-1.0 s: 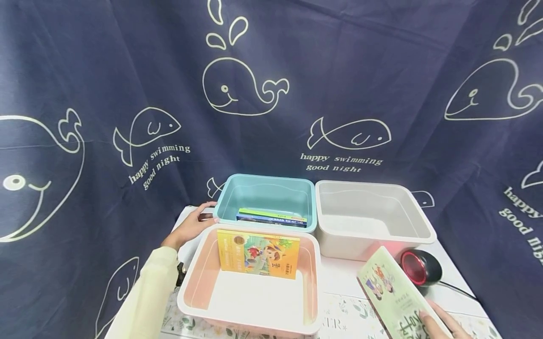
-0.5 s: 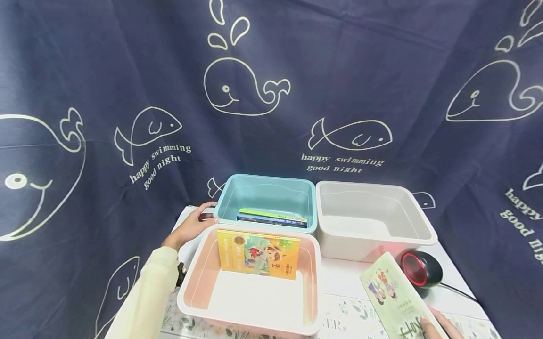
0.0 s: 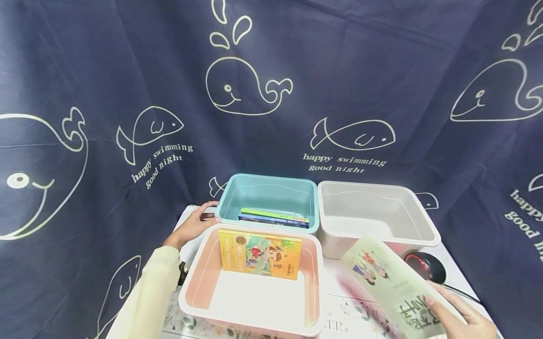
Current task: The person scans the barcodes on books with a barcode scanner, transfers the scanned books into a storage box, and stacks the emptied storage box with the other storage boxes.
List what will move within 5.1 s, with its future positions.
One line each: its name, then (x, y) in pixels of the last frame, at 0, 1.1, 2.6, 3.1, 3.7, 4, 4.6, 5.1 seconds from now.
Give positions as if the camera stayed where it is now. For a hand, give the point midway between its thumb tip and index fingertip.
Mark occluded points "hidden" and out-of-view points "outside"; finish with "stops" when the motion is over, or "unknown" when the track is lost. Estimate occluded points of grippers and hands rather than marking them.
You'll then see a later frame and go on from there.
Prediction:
pale green book: (394, 288) (339, 200) (286, 185) (277, 204) (274, 209) stops
right hand: (432, 289) (369, 195) (305, 179) (297, 199) (293, 211) (292, 214) (292, 214) (296, 208)

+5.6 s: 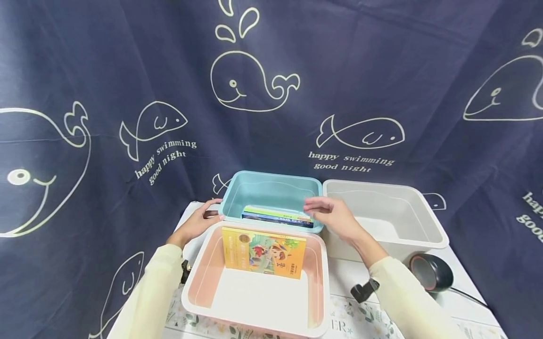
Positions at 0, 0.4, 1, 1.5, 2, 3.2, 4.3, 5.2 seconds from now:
yellow illustrated book: (264, 252) (264, 252) (262, 254) (261, 255) (261, 256) (261, 258) (262, 257) (322, 224)
right hand: (311, 209) (310, 235) (303, 239) (302, 242) (303, 244) (287, 248) (286, 242) (360, 216)

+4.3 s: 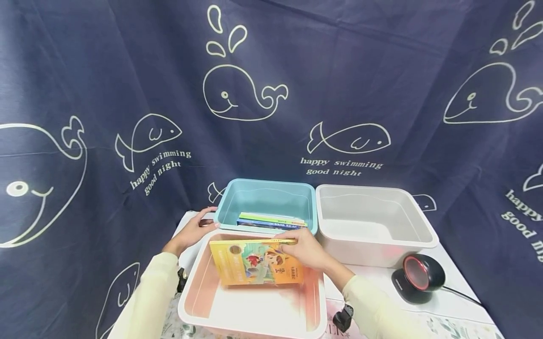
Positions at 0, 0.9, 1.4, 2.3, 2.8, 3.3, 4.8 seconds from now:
yellow illustrated book: (257, 262) (313, 226) (373, 244) hidden hidden (401, 292) (297, 179)
right hand: (280, 246) (348, 216) (415, 243) unknown

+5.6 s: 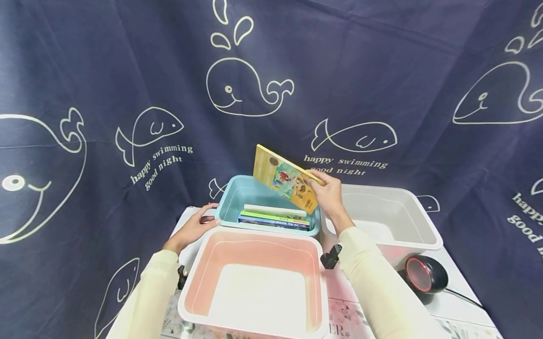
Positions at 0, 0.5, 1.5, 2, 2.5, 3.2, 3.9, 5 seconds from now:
yellow illustrated book: (288, 179) (277, 202) (270, 211) stops
pink storage box: (256, 283) (256, 283) (256, 283) (256, 283) (256, 283) (256, 283) (257, 285) (364, 243)
left hand: (222, 213) (223, 213) (223, 213) (224, 213) (209, 217) (201, 269) (198, 272) (285, 211)
right hand: (312, 175) (302, 195) (294, 216) (295, 215) (299, 212) (328, 283) (334, 287) (460, 232)

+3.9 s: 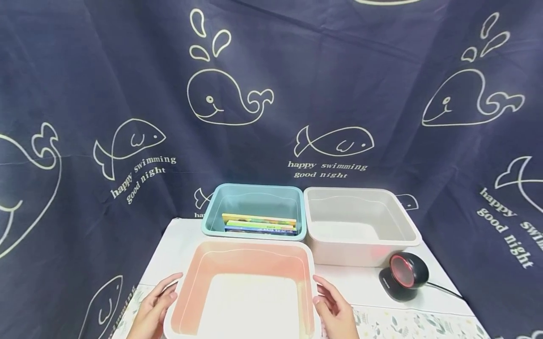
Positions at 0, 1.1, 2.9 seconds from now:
pink storage box: (246, 292) (347, 244) hidden
left hand: (184, 284) (270, 217) unknown
right hand: (321, 288) (433, 227) unknown

